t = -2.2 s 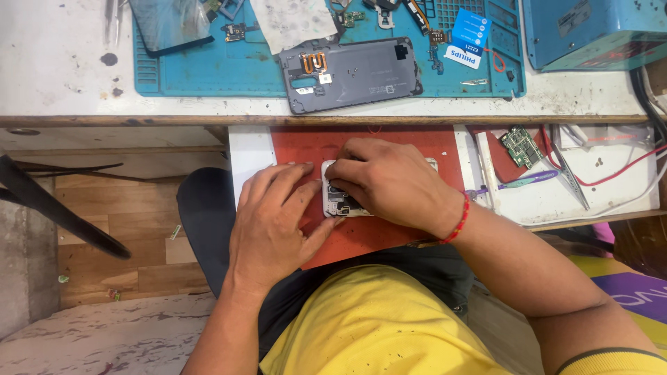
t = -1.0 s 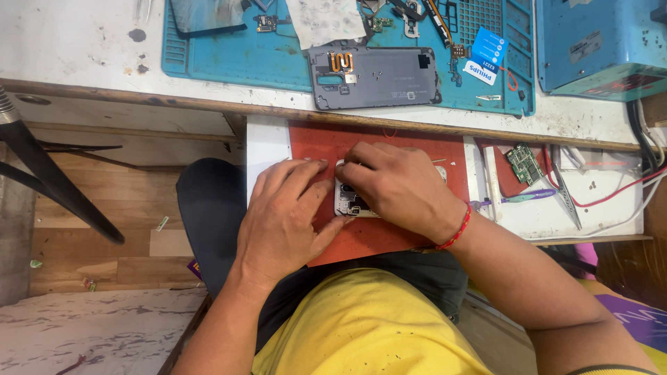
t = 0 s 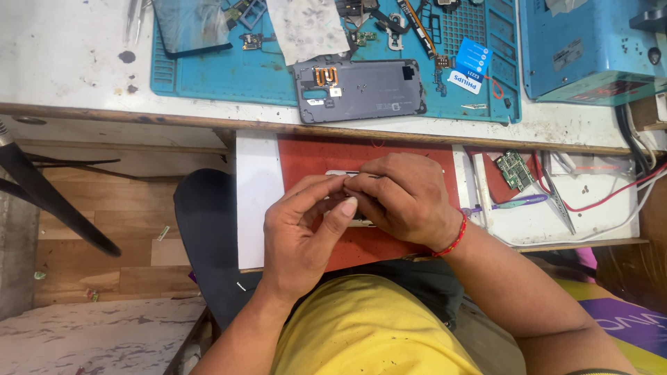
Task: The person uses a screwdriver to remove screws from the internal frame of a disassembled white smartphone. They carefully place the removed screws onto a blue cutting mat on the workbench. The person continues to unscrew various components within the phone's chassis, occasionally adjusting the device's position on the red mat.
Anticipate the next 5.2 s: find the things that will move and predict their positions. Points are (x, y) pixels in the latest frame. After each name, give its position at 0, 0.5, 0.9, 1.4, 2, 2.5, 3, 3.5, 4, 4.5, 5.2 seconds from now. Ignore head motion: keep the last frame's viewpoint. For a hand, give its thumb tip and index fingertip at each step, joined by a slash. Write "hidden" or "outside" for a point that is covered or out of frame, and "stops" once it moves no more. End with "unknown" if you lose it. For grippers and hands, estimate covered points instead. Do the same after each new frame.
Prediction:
left hand: (349, 204)/(353, 181) (337, 191)/(354, 193) (339, 190)/(359, 194) (346, 210)/(352, 194) (330, 229)/(322, 205) (334, 220)/(322, 193) (347, 206)/(348, 185) (333, 200)/(348, 199) (342, 199)/(353, 203) (330, 218)/(319, 204) (335, 225)/(329, 210)
right hand: (348, 196)/(355, 182) (356, 200)/(378, 188) (359, 204)/(362, 194) (354, 197)/(359, 189) (347, 182)/(345, 174) (336, 179)/(338, 171) (354, 188)/(357, 180) (365, 222)/(350, 200) (361, 204)/(356, 194) (347, 188)/(351, 180) (337, 190)/(334, 184)

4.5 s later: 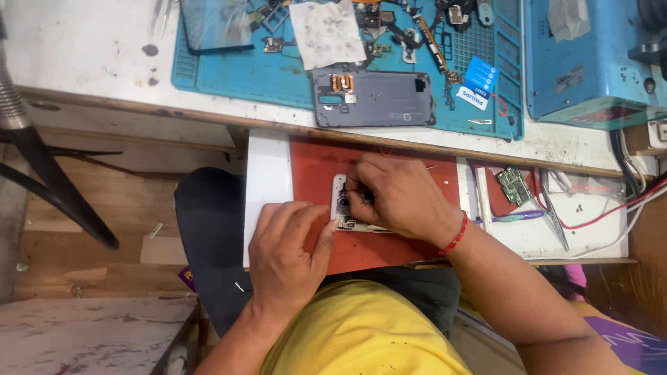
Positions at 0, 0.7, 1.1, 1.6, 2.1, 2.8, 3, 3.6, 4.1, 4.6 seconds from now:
yellow and black screwdriver: hidden (418, 163) (411, 166) (400, 171) hidden hidden hidden hidden hidden hidden
left hand: (337, 224)/(326, 210) (340, 231)/(335, 216) (340, 232)/(334, 212) (345, 238)/(331, 208) (342, 234)/(331, 212) (328, 212)/(333, 193) (327, 214)/(335, 208) (344, 225)/(351, 231) (335, 228)/(324, 217) (337, 234)/(333, 204)
right hand: (353, 196)/(358, 188) (343, 196)/(340, 191) (347, 197)/(337, 186) (391, 158)/(396, 144) (340, 200)/(338, 191) (341, 210)/(331, 193) (355, 228)/(335, 208) (360, 227)/(355, 222) (343, 195)/(339, 188) (349, 214)/(333, 188)

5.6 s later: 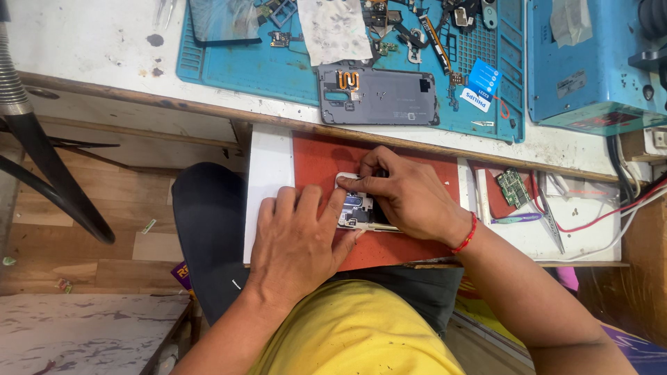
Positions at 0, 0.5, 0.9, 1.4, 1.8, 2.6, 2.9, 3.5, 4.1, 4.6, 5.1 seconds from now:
yellow and black screwdriver: hidden hidden (406, 155) (398, 162) (397, 163) (383, 189) (379, 174) (377, 170) (358, 175) hidden hidden
left hand: (356, 234)/(337, 188) (359, 236)/(338, 191) (357, 239)/(337, 193) (357, 240)/(337, 193) (356, 241)/(337, 194) (357, 241)/(338, 193) (357, 240)/(338, 195) (355, 241)/(336, 196) (354, 239)/(334, 196) (345, 233)/(331, 202) (342, 232)/(330, 201)
right hand: (375, 195)/(341, 180) (384, 191)/(353, 170) (402, 153)/(436, 139) (394, 160)/(430, 151) (391, 162)/(426, 152) (366, 197)/(397, 183) (363, 189)/(400, 169) (361, 181)/(376, 165) (361, 182)/(369, 160) (365, 182)/(359, 159) (364, 175)/(358, 150)

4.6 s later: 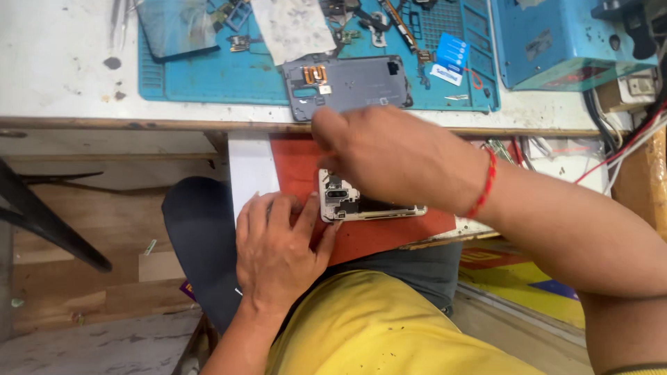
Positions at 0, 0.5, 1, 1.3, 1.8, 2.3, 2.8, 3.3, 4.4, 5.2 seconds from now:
left hand: (334, 228)/(315, 200) (331, 227)/(314, 198) (331, 227)/(312, 200) (334, 232)/(310, 203) (333, 228)/(308, 201) (334, 226)/(309, 200) (334, 227)/(309, 199) (340, 234)/(320, 185) (351, 228)/(326, 178) (346, 229)/(327, 179)
right hand: (342, 175)/(331, 154) (339, 169)/(329, 146) (332, 168)/(323, 144) (414, 54)/(422, 29) (357, 80)/(357, 73) (352, 81)/(357, 80) (408, 126)/(413, 125) (434, 194)/(438, 189) (419, 205)/(414, 196) (437, 203)/(431, 185)

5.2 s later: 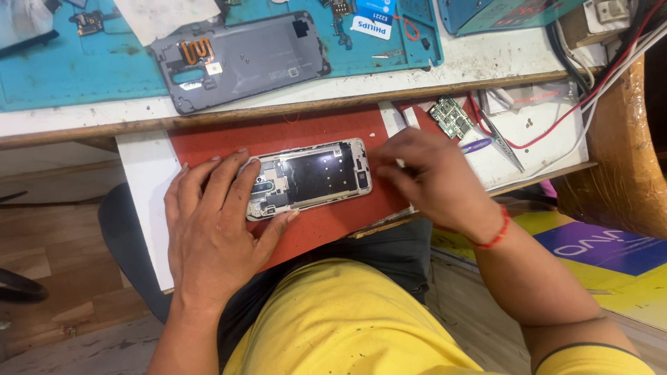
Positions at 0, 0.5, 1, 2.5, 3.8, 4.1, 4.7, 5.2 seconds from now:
yellow and black screwdriver: hidden (428, 147) (411, 145) (377, 165) (367, 131) (362, 135) (358, 129) hidden
white smartphone chassis: (307, 179) (307, 177) (308, 177) (301, 181) (269, 170) (267, 163) (273, 164) (276, 165)
left hand: (288, 216)/(254, 164) (290, 214)/(252, 165) (291, 213)/(253, 162) (280, 211)/(244, 161) (252, 213)/(199, 159) (249, 209)/(201, 156) (253, 210)/(208, 158) (248, 213)/(207, 171)
right hand: (392, 170)/(382, 151) (425, 137)/(467, 136) (404, 137)/(444, 132) (375, 162)/(384, 141) (354, 149)/(356, 115) (350, 140)/(356, 114) (354, 142)/(364, 103) (272, 26)/(272, 18)

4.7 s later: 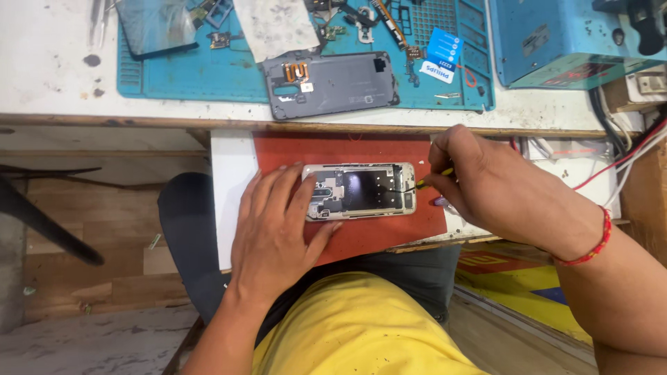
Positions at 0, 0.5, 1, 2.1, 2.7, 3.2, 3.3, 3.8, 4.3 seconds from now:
yellow and black screwdriver: (438, 176) hidden hidden hidden hidden (419, 188) (408, 193) hidden hidden
left hand: (334, 225)/(310, 177) (329, 226)/(308, 187) (328, 226)/(308, 189) (323, 226)/(308, 190) stops
right hand: (431, 185)/(447, 157) (388, 91)/(387, 85) (341, 80)/(346, 78) (356, 203)/(360, 195) (339, 208)/(329, 198) (412, 179)/(399, 167) (409, 180)/(396, 170) (345, 209)/(325, 197) (347, 208)/(326, 197)

